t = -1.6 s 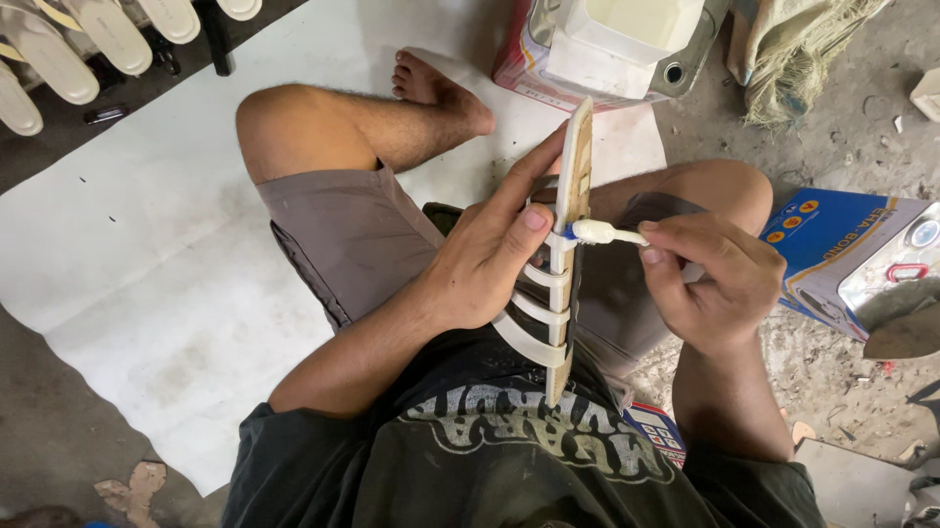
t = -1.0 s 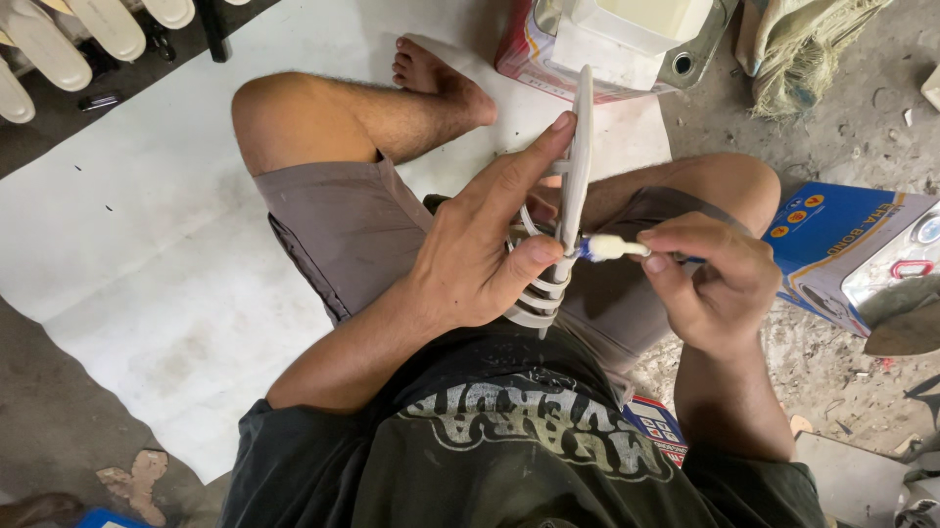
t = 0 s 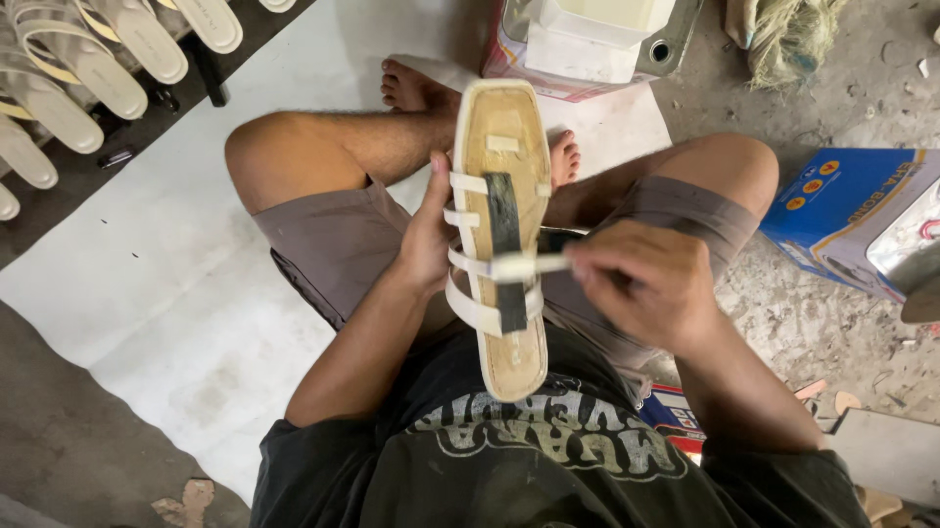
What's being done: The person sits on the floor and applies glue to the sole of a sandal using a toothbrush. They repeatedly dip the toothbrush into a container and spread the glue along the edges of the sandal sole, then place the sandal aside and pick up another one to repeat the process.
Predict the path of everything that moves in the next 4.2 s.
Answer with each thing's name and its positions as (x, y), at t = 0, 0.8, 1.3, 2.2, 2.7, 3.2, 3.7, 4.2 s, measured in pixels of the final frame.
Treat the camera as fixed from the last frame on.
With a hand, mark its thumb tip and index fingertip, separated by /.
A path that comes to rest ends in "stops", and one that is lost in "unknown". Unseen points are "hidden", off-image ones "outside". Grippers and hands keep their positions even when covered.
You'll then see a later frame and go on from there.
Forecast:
white strappy sandal with black sole strip: (502, 242) (502, 268) (517, 234) (534, 250) (515, 241) (517, 223) (498, 214) (522, 223)
white and blue toothbrush: (566, 261) (588, 217) (600, 192) (594, 219) (577, 206) (682, 9) (654, 100) (585, 233)
left hand: (437, 165)/(504, 164) (456, 218)/(488, 179) (477, 211)/(482, 139) (498, 229)/(496, 149) (455, 213)/(485, 143) (477, 204)/(491, 149) (473, 226)/(442, 137) (503, 249)/(464, 134)
right hand: (578, 245)/(576, 235) outside (603, 189)/(601, 175) (599, 219)/(604, 209) (583, 219)/(588, 208) (679, 18)/(676, 16) (679, 106)/(671, 98) (587, 234)/(592, 222)

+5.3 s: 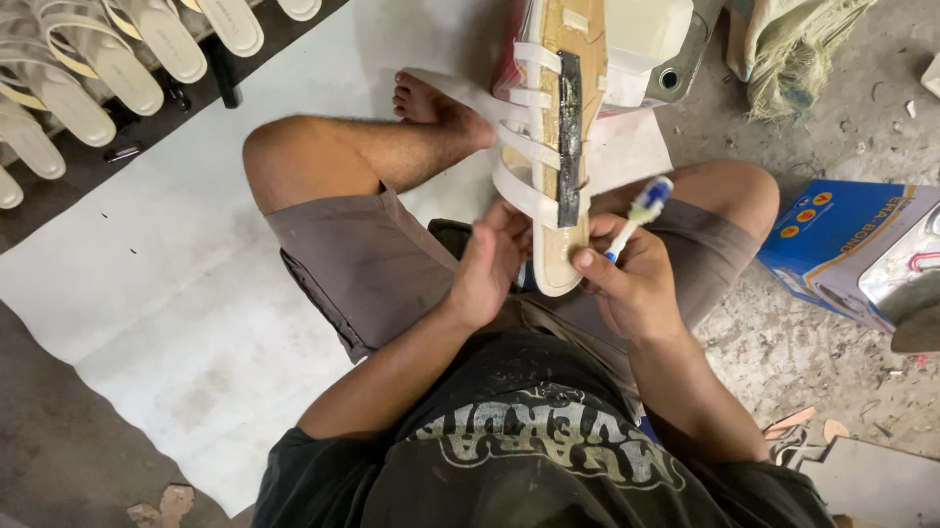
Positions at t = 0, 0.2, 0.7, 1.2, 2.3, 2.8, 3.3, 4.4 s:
white strappy sandal with black sole strip: (558, 132) (523, 153) (551, 160) (539, 160) (492, 162) (504, 164) (557, 173) (521, 165)
white and blue toothbrush: (626, 235) (599, 257) (600, 236) (594, 256) (589, 261) (602, 314) (668, 184) (584, 242)
left hand: (472, 211)/(530, 176) (462, 222)/(548, 174) (495, 236)/(553, 257) (500, 252)/(533, 286) (477, 215)/(526, 179) (493, 206)/(541, 193) (558, 216)/(541, 144) (531, 228)/(513, 225)
right hand: (582, 256)/(577, 233) (558, 272)/(556, 251) (602, 233)/(609, 230) (603, 253)/(603, 246) (594, 260)/(597, 250) (565, 279)/(596, 262) (632, 191)/(650, 180) (597, 246)/(592, 234)

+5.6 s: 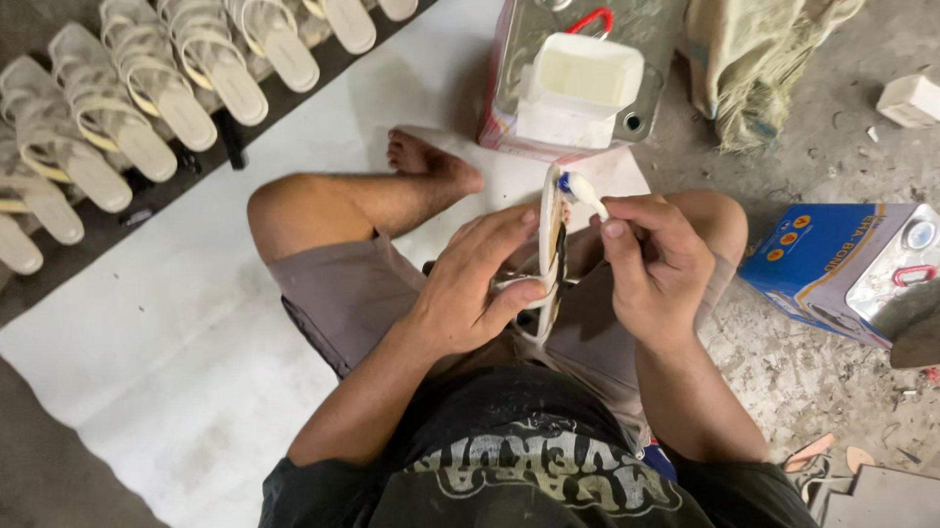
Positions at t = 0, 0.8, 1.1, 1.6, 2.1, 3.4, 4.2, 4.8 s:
white strappy sandal with black sole strip: (549, 257) (531, 280) (525, 275) (519, 256) (528, 234) (509, 261) (507, 246) (508, 237)
white and blue toothbrush: (602, 213) (606, 224) (605, 216) (595, 249) (586, 234) hidden (585, 277) (588, 286)
left hand: (541, 289)/(530, 207) (526, 253)/(519, 168) (513, 245)/(513, 161) (503, 229)/(495, 155) (498, 227)/(480, 157) (483, 244)/(472, 191) (507, 262)/(458, 178) (505, 254)/(452, 170)
right hand: (611, 225)/(612, 213) (604, 223)/(612, 220) (609, 212)/(613, 211) (597, 238)/(603, 239) (593, 224)/(597, 219) (669, 103)/(672, 99) (589, 272)/(587, 261) (591, 285)/(589, 275)

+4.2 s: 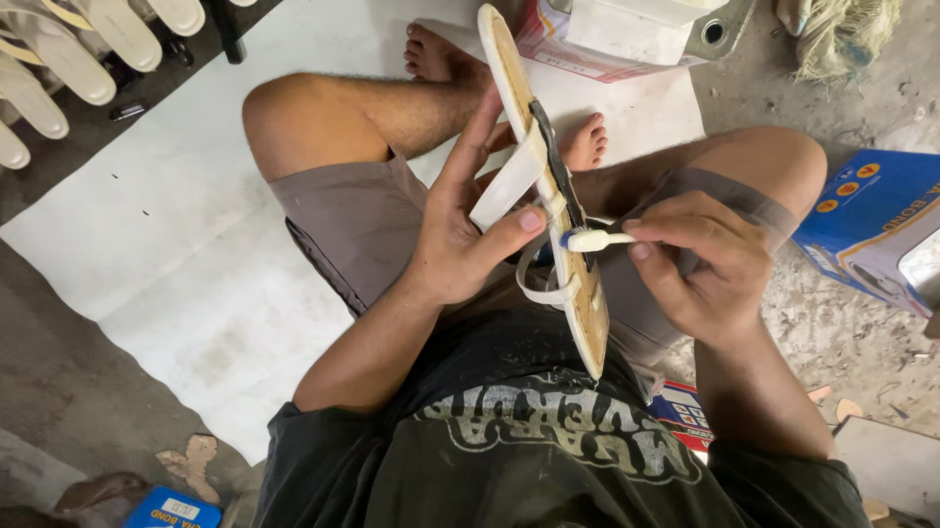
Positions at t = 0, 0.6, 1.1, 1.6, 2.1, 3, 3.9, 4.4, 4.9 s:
white strappy sandal with black sole strip: (543, 194) (548, 184) (547, 178) (553, 167) (646, 174) outside hidden hidden hidden
white and blue toothbrush: (632, 238) (629, 250) (630, 270) (701, 137) (856, 76) (923, 23) (870, 23) (883, 2) outside
left hand: (543, 215)/(492, 100) (542, 207)/(485, 89) (536, 194)/(483, 88) (556, 231)/(502, 99) (581, 309)/(582, 252) outside unknown
right hand: (637, 232)/(639, 220) (637, 248)/(639, 237) (640, 268)/(644, 256) (691, 191)/(635, 145) (754, 158)/(755, 124) (854, 36)/(878, 48) (796, 72)/(817, 79) (790, 64)/(809, 58) (740, 52)/(767, 26)

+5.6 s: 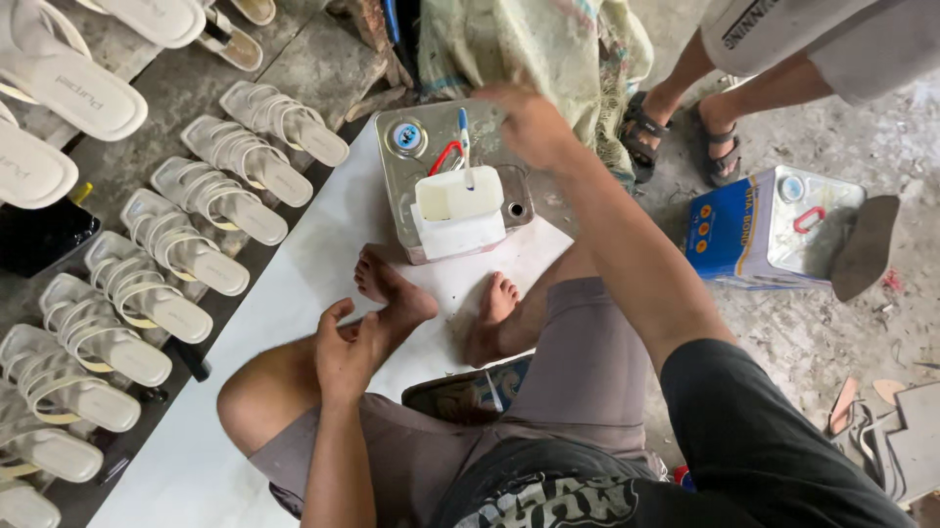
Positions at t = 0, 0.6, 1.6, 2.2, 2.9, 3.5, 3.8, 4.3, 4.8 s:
pink banknotes: hidden hidden (572, 66) (394, 272) (393, 261) (413, 264) (410, 276) (383, 263) (404, 267)
white cigarette: hidden (352, 322) (366, 298) hidden hidden hidden hidden (353, 290) (380, 289)
left hand: (375, 319)/(349, 304) (371, 315)/(353, 304) (381, 294)/(360, 283) (383, 292)/(367, 285) (385, 280)/(367, 258) (383, 272)/(387, 256) (379, 275)/(382, 259) (371, 277)/(358, 265) (373, 278)/(381, 265)
right hand: (509, 122)/(483, 97) outside (573, 99)/(581, 89) (413, 273)/(409, 266) (416, 261)/(415, 256) (423, 250)/(417, 247) (429, 242)/(423, 244) (408, 249)/(395, 243) (408, 256)/(403, 258)

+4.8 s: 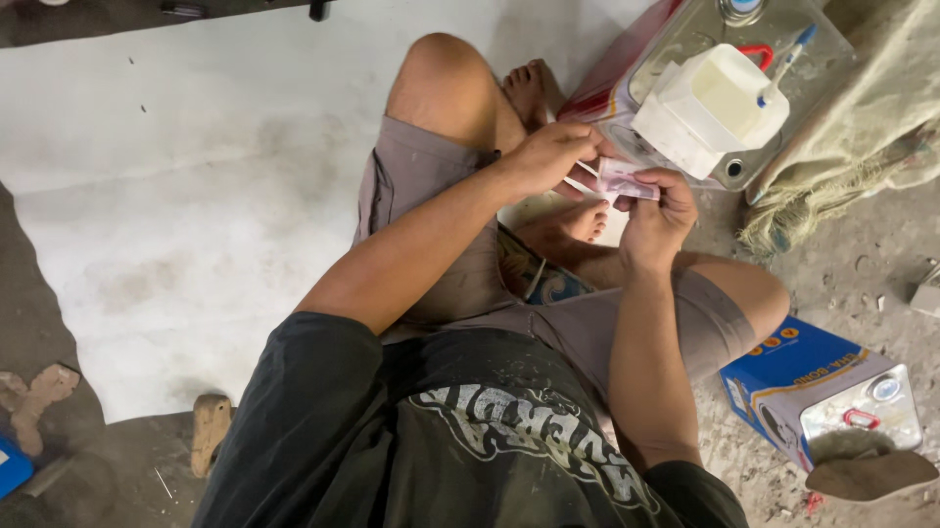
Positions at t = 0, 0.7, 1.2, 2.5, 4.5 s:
white and blue toothbrush: (786, 66) (786, 66) (786, 66) (786, 66) outside
pink banknotes: (627, 180) (405, 130) (438, 271) hidden hidden
white cigarette: (586, 170) (372, 133) hidden hidden hidden
left hand: (600, 158)/(611, 156) (393, 144)/(391, 134) (410, 272)/(430, 259) (392, 233)/(398, 197) unknown
right hand: (638, 178)/(638, 175) (634, 171)/(628, 161) (630, 173)/(629, 167) (624, 187)/(613, 185) (905, 113)/(893, 109)

